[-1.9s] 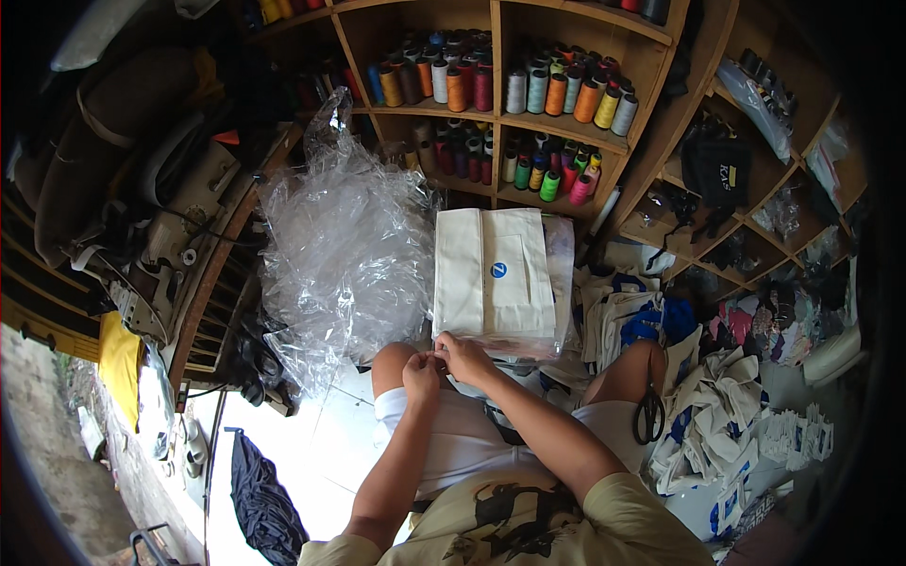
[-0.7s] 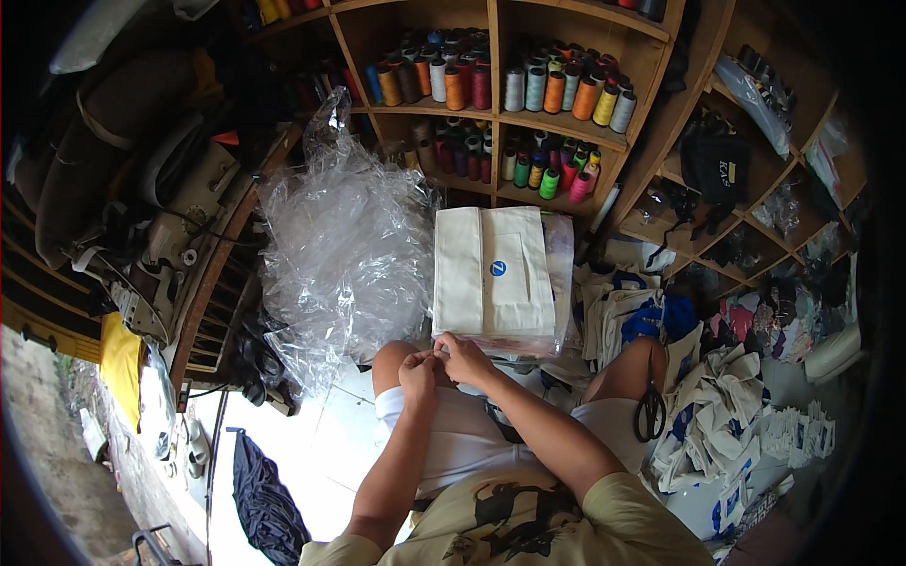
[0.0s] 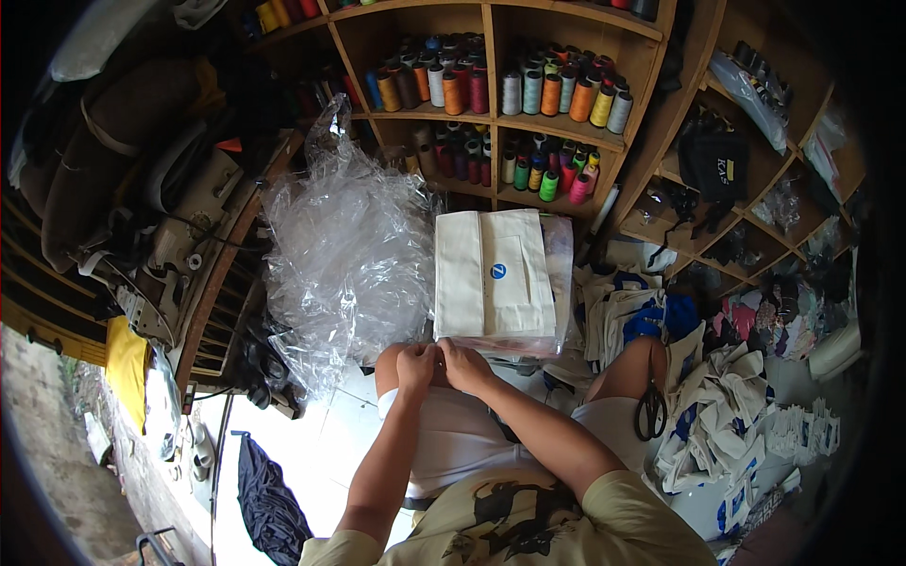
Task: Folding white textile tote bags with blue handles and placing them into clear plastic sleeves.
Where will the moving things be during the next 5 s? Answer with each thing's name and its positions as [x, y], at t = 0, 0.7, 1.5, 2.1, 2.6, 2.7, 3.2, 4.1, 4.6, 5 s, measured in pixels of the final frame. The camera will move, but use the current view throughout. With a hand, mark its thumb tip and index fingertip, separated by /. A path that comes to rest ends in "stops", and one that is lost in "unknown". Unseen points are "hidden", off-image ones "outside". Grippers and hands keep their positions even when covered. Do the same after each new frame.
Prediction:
thin clear adhesive backing strip: [484, 348] [548, 369] [501, 410] hidden hidden hidden hidden hidden hidden hidden
left hand: [432, 345]/[433, 349] [428, 349]/[434, 354] [426, 360]/[429, 348] stops
right hand: [445, 360]/[443, 348] [594, 396]/[596, 392] [521, 426]/[517, 417] [452, 365]/[452, 356] [436, 358]/[440, 354] [433, 357]/[438, 353] [473, 369]/[472, 357] [474, 359]/[475, 353] stops

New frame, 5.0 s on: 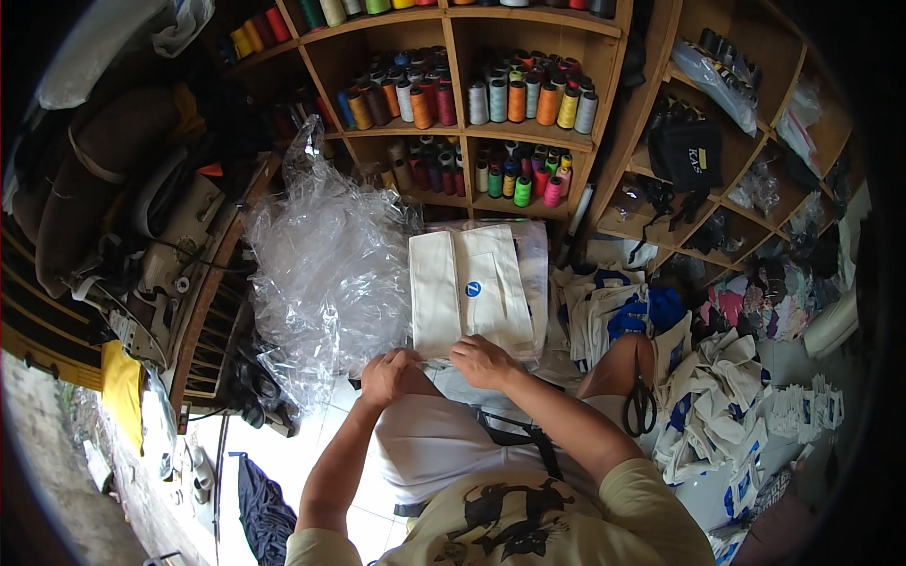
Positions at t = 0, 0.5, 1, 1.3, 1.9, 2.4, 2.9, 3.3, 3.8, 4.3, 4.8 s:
left hand: [410, 367]/[412, 362] [407, 369]/[413, 361] [409, 361]/[406, 357] [411, 352]/[404, 350] [418, 350]/[412, 350] [425, 341]/[419, 342] [450, 348]/[442, 352] [440, 348]/[431, 356] [457, 346]/[453, 327] [463, 346]/[464, 335] [475, 350]/[474, 349]
right hand: [459, 366]/[458, 363] [460, 370]/[460, 367] [460, 357]/[459, 356] [458, 350]/[459, 348] [457, 343]/[460, 340] [462, 337]/[464, 327] [458, 339]/[464, 327] [455, 345]/[459, 329] [466, 342]/[462, 330] [469, 335]/[467, 315] [512, 347]/[497, 338]

